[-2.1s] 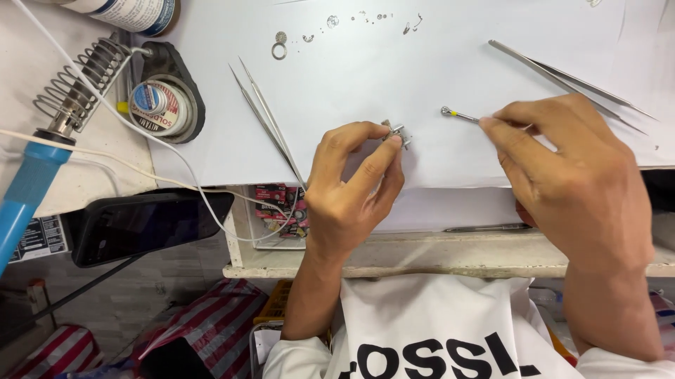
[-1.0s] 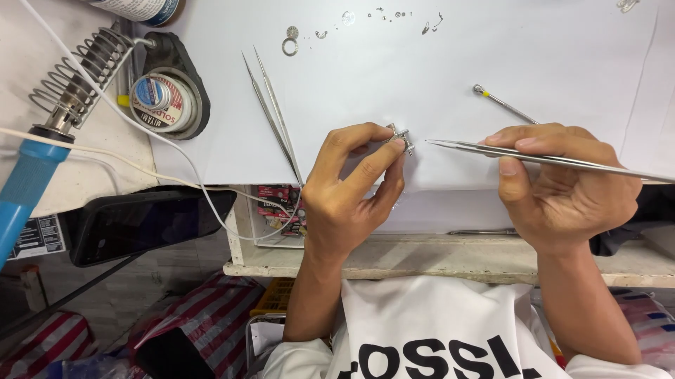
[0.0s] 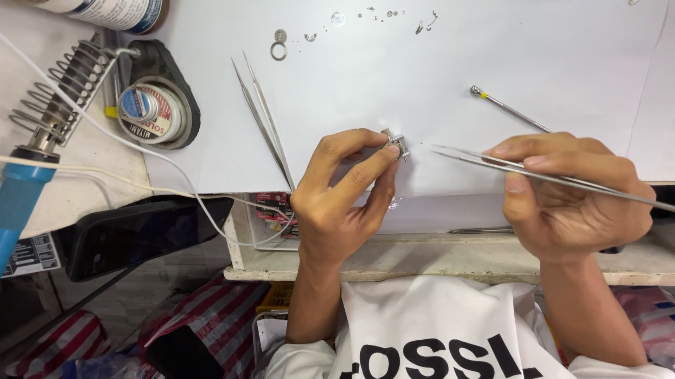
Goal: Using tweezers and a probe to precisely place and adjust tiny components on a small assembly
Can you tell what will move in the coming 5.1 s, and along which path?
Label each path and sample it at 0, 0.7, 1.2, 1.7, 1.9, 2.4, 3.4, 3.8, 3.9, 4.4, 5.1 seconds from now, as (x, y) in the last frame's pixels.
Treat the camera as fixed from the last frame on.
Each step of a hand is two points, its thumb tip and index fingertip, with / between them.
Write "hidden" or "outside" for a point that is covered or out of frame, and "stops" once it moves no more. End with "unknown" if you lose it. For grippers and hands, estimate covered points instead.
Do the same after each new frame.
long steel tweezers: (557, 178) (548, 178) (548, 177) (548, 175) (550, 176) (551, 176) (544, 190) (541, 192) (542, 190) (553, 186) (554, 181)
right hand: (519, 175)/(542, 164) (504, 163)/(525, 160) (504, 160)/(527, 158) (506, 158)/(529, 158) (505, 159)/(529, 157) (505, 157)/(526, 157) (497, 173)/(517, 163) (494, 174)/(513, 166) (495, 175)/(515, 165) (507, 170)/(535, 165) (512, 168)/(537, 163)

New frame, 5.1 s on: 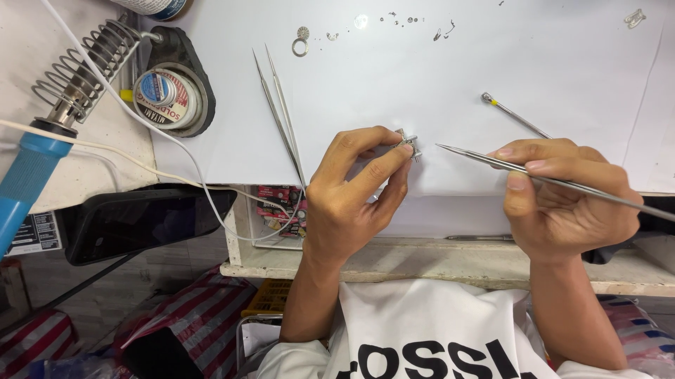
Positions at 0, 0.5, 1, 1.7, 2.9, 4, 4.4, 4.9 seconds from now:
long steel tweezers: (561, 182) (552, 170) (564, 184) (561, 177) (560, 186) (510, 211) (509, 212) (564, 215)
tiny screw: (437, 144) (421, 148) (443, 137) (443, 137) (442, 137) hidden hidden hidden
right hand: (520, 170)/(544, 166) (526, 160)/(549, 157) (537, 169)/(560, 170) (529, 160)/(553, 161) (522, 167)/(547, 168) (486, 201)/(505, 198) (484, 202)/(504, 199) (544, 228)/(564, 198)

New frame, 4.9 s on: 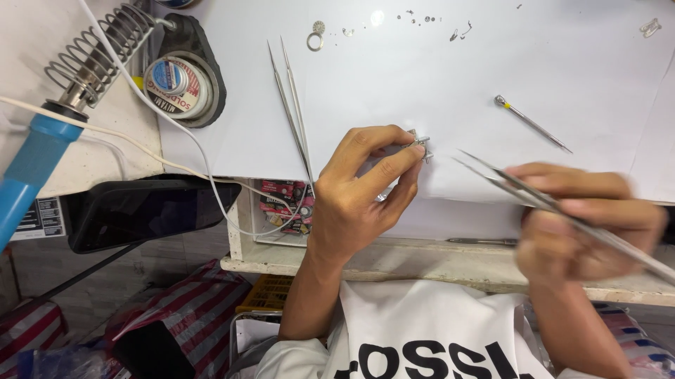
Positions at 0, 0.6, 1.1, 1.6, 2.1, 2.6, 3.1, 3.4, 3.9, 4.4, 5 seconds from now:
long steel tweezers: (575, 220) (626, 121) (623, 175) (564, 175) (562, 176) (569, 162) (563, 162) (566, 162) (564, 162) (566, 159) (569, 160)
right hand: (554, 232)/(575, 204) (620, 125)/(622, 103) (584, 174)/(616, 164) (522, 166)/(549, 161) (518, 164)/(545, 161) (526, 155)/(558, 150) (513, 157)/(544, 149) (519, 155)/(548, 150) (514, 157)/(543, 151) (517, 156)/(547, 148) (520, 155)/(548, 150)

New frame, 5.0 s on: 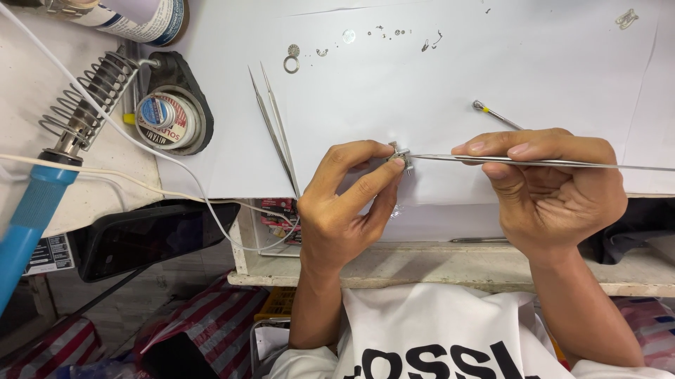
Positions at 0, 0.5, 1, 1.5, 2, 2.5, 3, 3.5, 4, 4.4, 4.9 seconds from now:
long steel tweezers: (543, 163) (543, 161) (545, 163) (599, 177) (593, 169) (582, 169) (538, 213) (522, 211) (521, 212) (565, 227) (524, 234)
tiny screw: hidden hidden hidden (456, 129) (456, 129) (455, 130) (418, 165) stops
right hand: (494, 161)/(522, 153) (491, 162)/(519, 151) (494, 159)/(524, 152) (562, 155)/(588, 161) (560, 154)/(597, 160) (546, 149)/(580, 158) (501, 198)/(529, 200) (491, 198)/(521, 200) (489, 197)/(518, 200) (517, 207)/(545, 208) (491, 216)/(513, 216)

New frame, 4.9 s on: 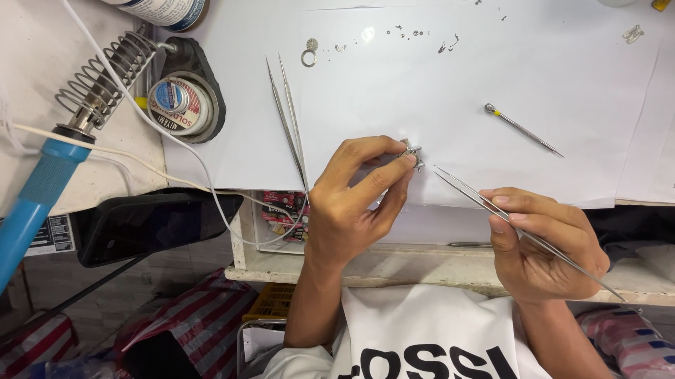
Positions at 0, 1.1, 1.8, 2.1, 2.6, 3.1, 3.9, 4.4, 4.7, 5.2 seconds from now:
long steel tweezers: (529, 235) (548, 233) (568, 226) (534, 233) (528, 232) (533, 232) (536, 220) (539, 217) (536, 219) (499, 231)
right hand: (498, 216)/(519, 217) (508, 215)/(529, 213) (475, 187)/(495, 180) (470, 186)/(483, 190) (467, 186)/(478, 187) (470, 184)/(482, 187) (459, 175)/(473, 175) (463, 172)/(473, 174) (463, 176)/(473, 177) (453, 189)/(463, 191)

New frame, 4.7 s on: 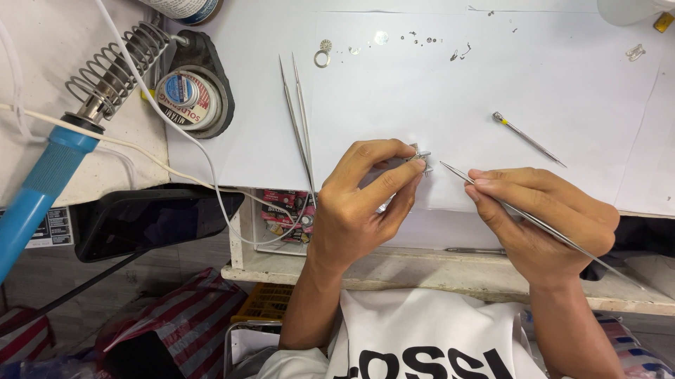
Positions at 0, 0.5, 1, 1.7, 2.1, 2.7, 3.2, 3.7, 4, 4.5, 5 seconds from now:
long steel tweezers: (542, 225) (504, 236) (501, 237) (502, 238) (501, 238) (573, 192) (544, 191) (545, 187) (545, 186) (550, 189) (557, 190)
left hand: (415, 167)/(419, 164) (415, 167)/(419, 164) (415, 167)/(421, 165) (416, 167)/(423, 163) (415, 167)/(421, 165) (409, 168)/(419, 161) (414, 165)/(420, 160) (414, 165)/(420, 161) (412, 165)/(421, 161) (401, 162)/(423, 161) (403, 160)/(426, 159)
right hand: (471, 181)/(481, 183) (459, 194)/(470, 196) (456, 194)/(467, 196) (458, 194)/(466, 197) (456, 194)/(465, 197) (497, 181)/(528, 170) (463, 175)/(486, 164) stops

